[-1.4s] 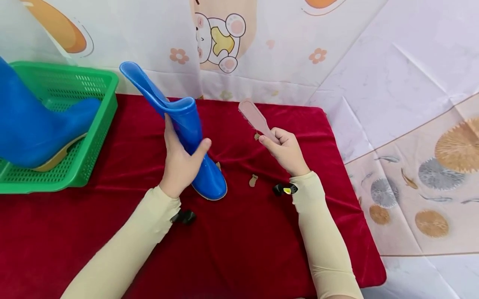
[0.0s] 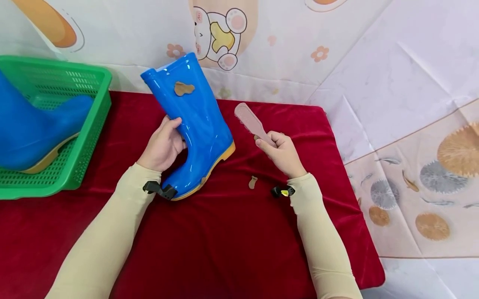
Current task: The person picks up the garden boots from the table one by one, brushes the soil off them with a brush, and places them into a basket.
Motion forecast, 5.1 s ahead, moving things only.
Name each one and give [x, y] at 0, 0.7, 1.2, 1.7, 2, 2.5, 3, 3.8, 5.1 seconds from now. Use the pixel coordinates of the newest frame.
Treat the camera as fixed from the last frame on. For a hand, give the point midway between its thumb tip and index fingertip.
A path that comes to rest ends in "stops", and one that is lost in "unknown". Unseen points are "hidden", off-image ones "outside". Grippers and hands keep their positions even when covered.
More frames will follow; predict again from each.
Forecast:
blue rubber boot: [195, 123] [181, 120] [181, 120] [182, 119] [183, 119] [185, 119] [208, 141] [218, 147] [218, 147]
pink brush: [254, 125] [211, 167] [224, 169] [222, 162] [222, 164] [232, 151] [240, 137] [231, 134] [235, 130]
left hand: [176, 108] [165, 106] [165, 106] [168, 106] [170, 106] [165, 103] [187, 113] [203, 125] [204, 125]
right hand: [261, 146] [225, 172] [237, 173] [236, 167] [236, 168] [246, 158] [257, 149] [242, 147] [247, 143]

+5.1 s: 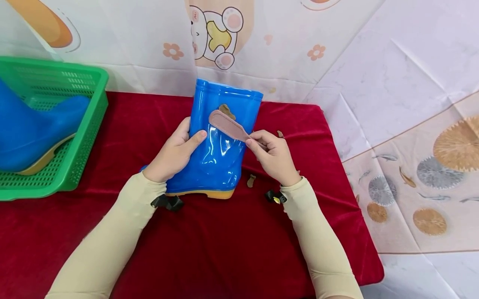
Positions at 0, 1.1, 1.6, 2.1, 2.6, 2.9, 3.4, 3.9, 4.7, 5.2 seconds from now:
pink brush: [233, 129] [234, 127] [234, 128] [239, 129] [232, 132] [230, 130] [238, 127] [240, 125] [245, 124] [239, 124]
left hand: [201, 124] [193, 124] stops
right hand: [245, 142] [246, 140] [245, 140] [252, 141] [246, 144] [243, 143] [249, 140] [252, 140] [256, 137] [251, 139]

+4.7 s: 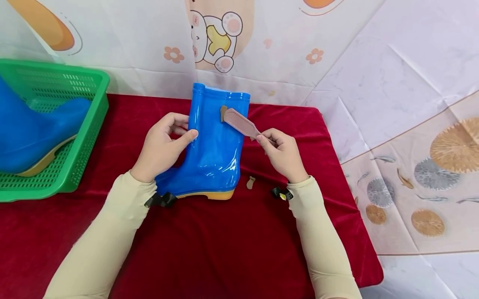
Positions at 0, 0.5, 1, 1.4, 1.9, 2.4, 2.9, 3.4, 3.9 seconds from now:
pink brush: [245, 125] [239, 126] [244, 126] [244, 122] [242, 126] [248, 128] [257, 131] [267, 132] [275, 119]
right hand: [255, 139] [251, 141] [255, 139] [256, 138] [253, 139] [260, 142] [272, 143] [280, 142] [286, 132]

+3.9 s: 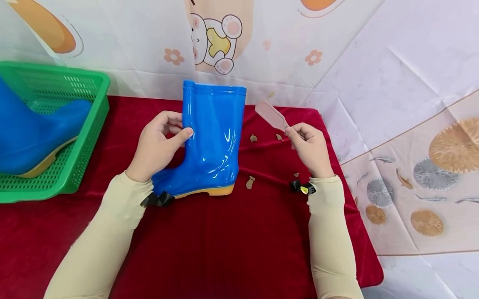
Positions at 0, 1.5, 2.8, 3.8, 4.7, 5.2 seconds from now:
blue rubber boot: [209, 145] [214, 149] [191, 122] [54, 73] [10, 81] [29, 80]
pink brush: [275, 120] [275, 126] [258, 153] [260, 156] stops
left hand: [185, 122] [189, 131] [159, 110] outside outside outside
right hand: [286, 133] [281, 145] [259, 171] [271, 150] [269, 156] [266, 156]

